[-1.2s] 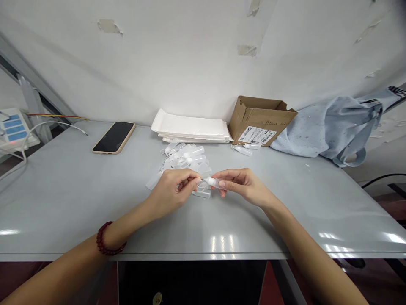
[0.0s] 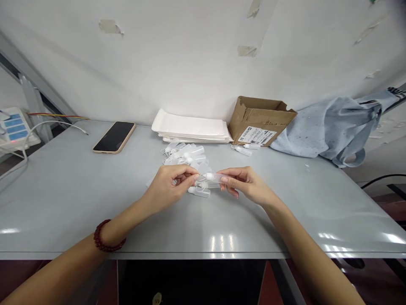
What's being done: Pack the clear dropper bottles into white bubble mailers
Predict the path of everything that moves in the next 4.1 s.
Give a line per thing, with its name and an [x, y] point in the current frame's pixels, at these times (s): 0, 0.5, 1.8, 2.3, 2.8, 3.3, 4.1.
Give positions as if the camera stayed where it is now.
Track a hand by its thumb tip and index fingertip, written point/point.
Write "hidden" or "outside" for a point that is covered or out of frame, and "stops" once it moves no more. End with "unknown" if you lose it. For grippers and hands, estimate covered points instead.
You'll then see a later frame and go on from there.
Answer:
left hand: [196, 177]/[200, 180] [197, 180]/[200, 185] [199, 182]/[200, 188] [197, 185]/[200, 189] [201, 184]/[204, 181] [200, 183]/[203, 185] [198, 178]/[198, 182]
right hand: [222, 179]/[211, 178] [220, 182]/[210, 180] [220, 183]/[212, 182] [218, 184]/[211, 183] [222, 180]/[215, 180] [221, 179]/[215, 181] [228, 160]/[225, 164]

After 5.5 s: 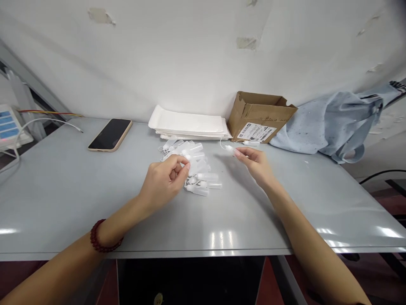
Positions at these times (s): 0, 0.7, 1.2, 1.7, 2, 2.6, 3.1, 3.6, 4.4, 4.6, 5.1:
clear dropper bottle with white cap: [234, 151] [218, 169] [219, 168] [218, 169] [218, 171] stops
left hand: [188, 166]/[188, 168] [196, 171]/[197, 166] [196, 172]/[196, 172] [198, 173]/[197, 175] [198, 173]/[198, 176] [199, 174]/[199, 179] [198, 174]/[198, 180] [198, 176]/[198, 181] [198, 177]/[198, 180] [197, 179]/[199, 182] [200, 179]/[199, 178]
right hand: [235, 151]/[232, 153] [225, 163]/[218, 172] [226, 162]/[222, 174] [224, 162]/[224, 178] [222, 164]/[222, 178] [222, 164]/[221, 179] [222, 163]/[222, 179] [219, 165]/[217, 177] [216, 167]/[211, 175] [216, 167]/[210, 175] [220, 163]/[214, 177]

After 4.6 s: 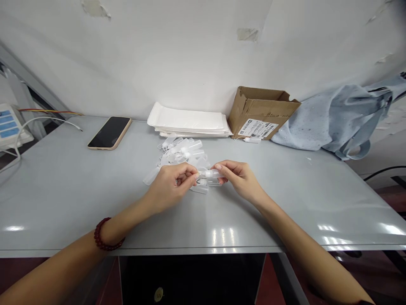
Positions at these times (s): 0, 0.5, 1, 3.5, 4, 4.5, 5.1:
clear dropper bottle with white cap: [214, 174] [216, 171] [214, 175] [174, 192] stops
left hand: [197, 177]/[199, 180] [199, 177]/[199, 176] [198, 179]/[199, 184] [159, 182]/[149, 192] [162, 185]/[144, 196] [161, 187]/[140, 197] [174, 153]/[167, 169]

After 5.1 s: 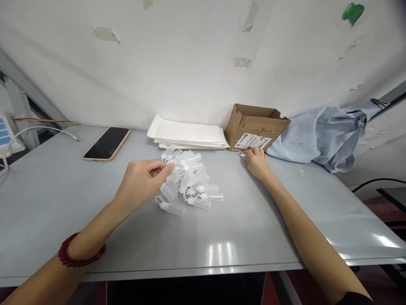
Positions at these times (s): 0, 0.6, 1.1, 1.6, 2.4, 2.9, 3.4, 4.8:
clear dropper bottle with white cap: [247, 155] [220, 175] [214, 187] [210, 190] [211, 193] [210, 193] [209, 194] [207, 196]
left hand: [174, 167]/[167, 182] [185, 175]/[185, 175] [191, 181]/[193, 187] [196, 189]/[197, 196] [197, 189]/[198, 196] [196, 190]/[199, 197] [195, 192]/[197, 200] [196, 196]/[200, 202]
right hand: [246, 157]/[243, 153] [220, 169]/[212, 173] [213, 180]/[205, 184] [210, 185]/[203, 187] [209, 186]/[202, 191] [208, 187]/[203, 192] [207, 189]/[202, 193] [206, 192]/[200, 197]

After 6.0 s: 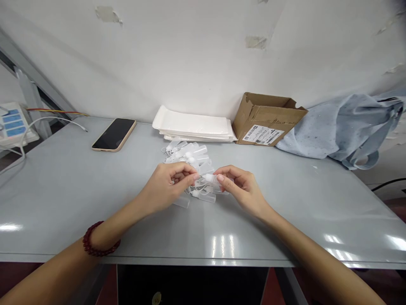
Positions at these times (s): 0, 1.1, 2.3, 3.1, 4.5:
clear dropper bottle with white cap: [214, 180] [213, 184] [168, 210] stops
white bubble mailer: [193, 123] [193, 123] [193, 123] [189, 120] [228, 183]
left hand: [200, 176]/[198, 183] [200, 184]/[200, 190] [172, 170]/[160, 181] [175, 157]/[173, 167] [204, 198]/[195, 198]
right hand: [217, 175]/[213, 180] [215, 179]/[208, 184] [226, 162]/[223, 165] [212, 133]/[210, 136] [212, 198]/[209, 161]

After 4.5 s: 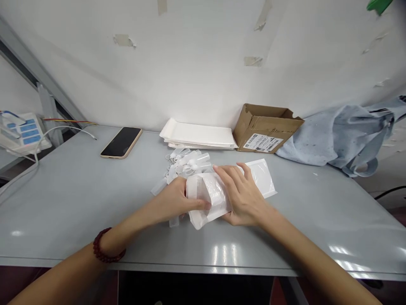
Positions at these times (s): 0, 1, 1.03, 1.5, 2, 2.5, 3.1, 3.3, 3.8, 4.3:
white bubble mailer: [232, 190] [244, 169] [244, 169] [242, 172] [235, 177] [235, 178] [236, 178] [235, 180] [236, 187] [236, 177]
clear dropper bottle with white cap: hidden [199, 160] [199, 160] [198, 160] [194, 171] [194, 164] [195, 153] [196, 174] hidden hidden
left hand: [208, 204]/[199, 204] [184, 166]/[184, 166] [185, 166]/[184, 167] [188, 168]/[186, 172] [183, 169]/[181, 176] [190, 168]/[190, 167] [177, 161]/[175, 166] [179, 171]/[175, 176] [203, 187]/[205, 190] [175, 191]/[175, 190]
right hand: [216, 205]/[212, 168] [237, 178]/[234, 159] [237, 178]/[234, 159] [235, 181]/[232, 161] [231, 186]/[226, 166] [228, 189]/[223, 169] [230, 188]/[224, 168] [230, 189]/[223, 169] [224, 196]/[217, 176] [230, 185]/[226, 168]

